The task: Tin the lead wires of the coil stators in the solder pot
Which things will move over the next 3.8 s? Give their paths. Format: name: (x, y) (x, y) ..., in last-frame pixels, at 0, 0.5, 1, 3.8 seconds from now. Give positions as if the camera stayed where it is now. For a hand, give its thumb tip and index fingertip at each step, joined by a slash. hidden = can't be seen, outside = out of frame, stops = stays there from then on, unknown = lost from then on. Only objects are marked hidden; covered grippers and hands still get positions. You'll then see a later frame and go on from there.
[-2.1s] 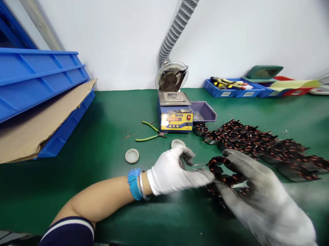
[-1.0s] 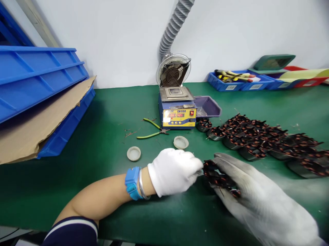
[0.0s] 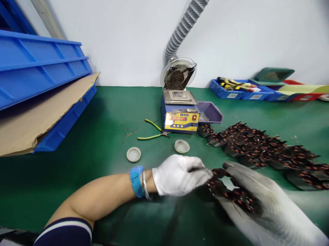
copper-wound coil stator: (229, 187) (220, 151) (194, 142) (288, 182)
left hand: (210, 172)/(197, 174) (211, 176)/(191, 188) (233, 242)/(201, 219) (209, 171)/(194, 157)
right hand: (220, 186)/(220, 171) (216, 156)/(212, 139) (195, 146)/(193, 137) (303, 212)/(303, 189)

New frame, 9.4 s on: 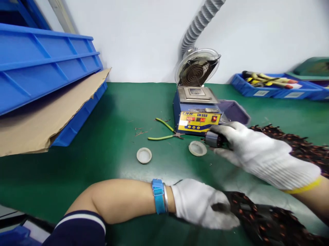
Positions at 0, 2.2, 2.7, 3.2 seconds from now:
copper-wound coil stator: (216, 139) (207, 68) (244, 64) outside
left hand: (238, 229)/(217, 217) (237, 221)/(222, 207) (227, 205)/(224, 195) (229, 195)/(224, 191)
right hand: (211, 145)/(210, 128) (191, 76)/(213, 72) (232, 65)/(236, 71) outside

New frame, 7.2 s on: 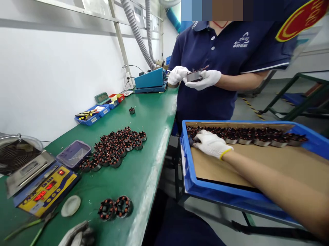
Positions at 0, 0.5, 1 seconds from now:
copper-wound coil stator: (123, 206) (123, 206) (127, 195)

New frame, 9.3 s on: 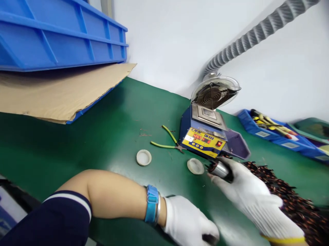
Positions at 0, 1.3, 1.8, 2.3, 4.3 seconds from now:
copper-wound coil stator: (221, 169) (237, 97) (257, 101) (222, 199) (220, 235)
right hand: (212, 172)/(218, 160) (221, 97)/(233, 104) (249, 95)/(247, 109) (216, 204)/(226, 187) (240, 221)/(231, 224)

